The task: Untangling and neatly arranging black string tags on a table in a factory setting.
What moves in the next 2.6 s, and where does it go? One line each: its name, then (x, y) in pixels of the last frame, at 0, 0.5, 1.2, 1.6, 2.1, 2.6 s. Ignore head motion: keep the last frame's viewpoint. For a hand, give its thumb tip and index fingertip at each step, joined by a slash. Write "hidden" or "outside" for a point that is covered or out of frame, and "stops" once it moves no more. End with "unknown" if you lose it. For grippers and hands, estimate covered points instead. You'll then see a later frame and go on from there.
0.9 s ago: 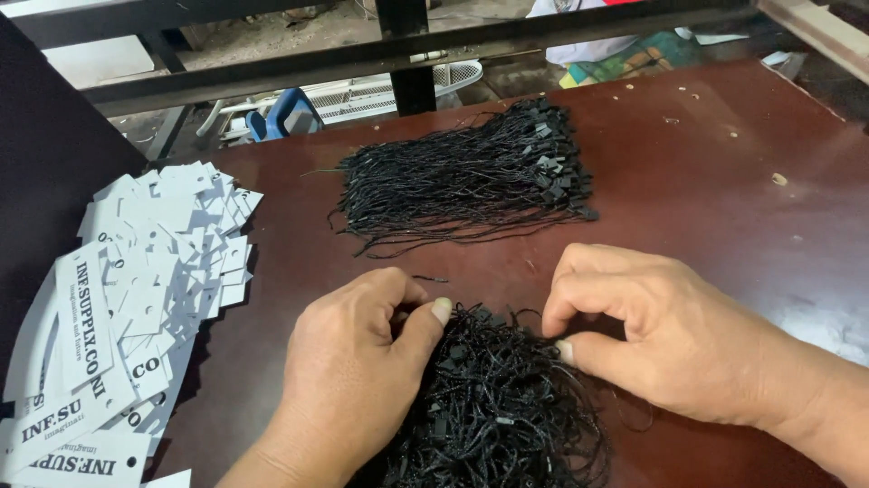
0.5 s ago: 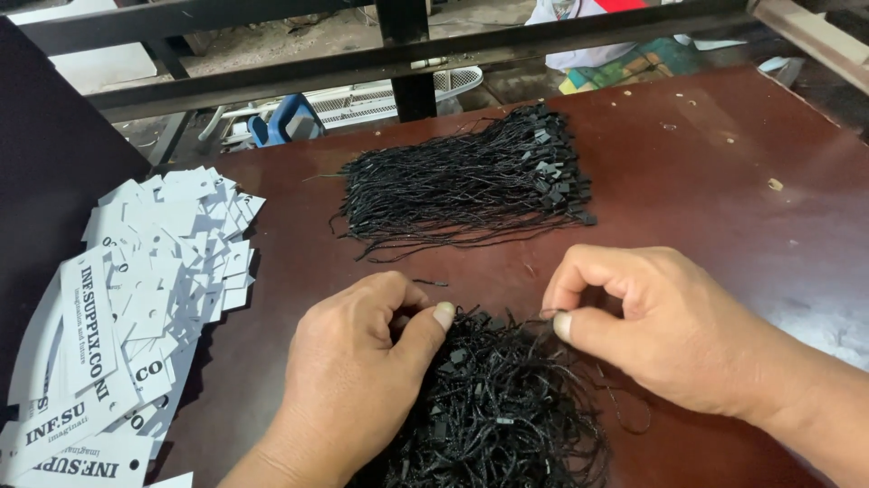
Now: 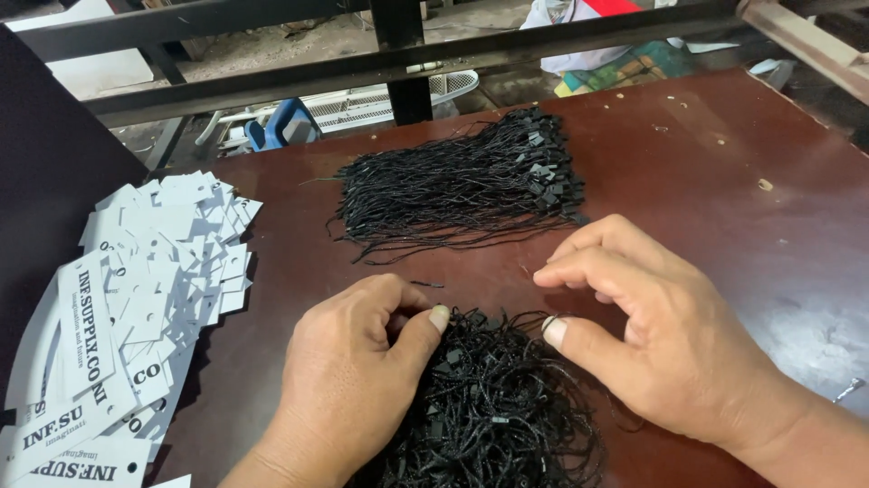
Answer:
small bunch of black string tags: (547, 327) (548, 340) (559, 308) (545, 346) (557, 319) (561, 313)
left hand: (437, 312)/(427, 327) (447, 325)/(427, 338) (436, 314)/(431, 327) (436, 314)/(431, 327) (433, 314)/(431, 327) (432, 301)/(442, 292)
right hand: (553, 327)/(542, 291) (541, 331)/(524, 324) (573, 303)/(572, 314) (551, 343)/(536, 328) (564, 309)/(572, 327) (570, 304)/(559, 300)

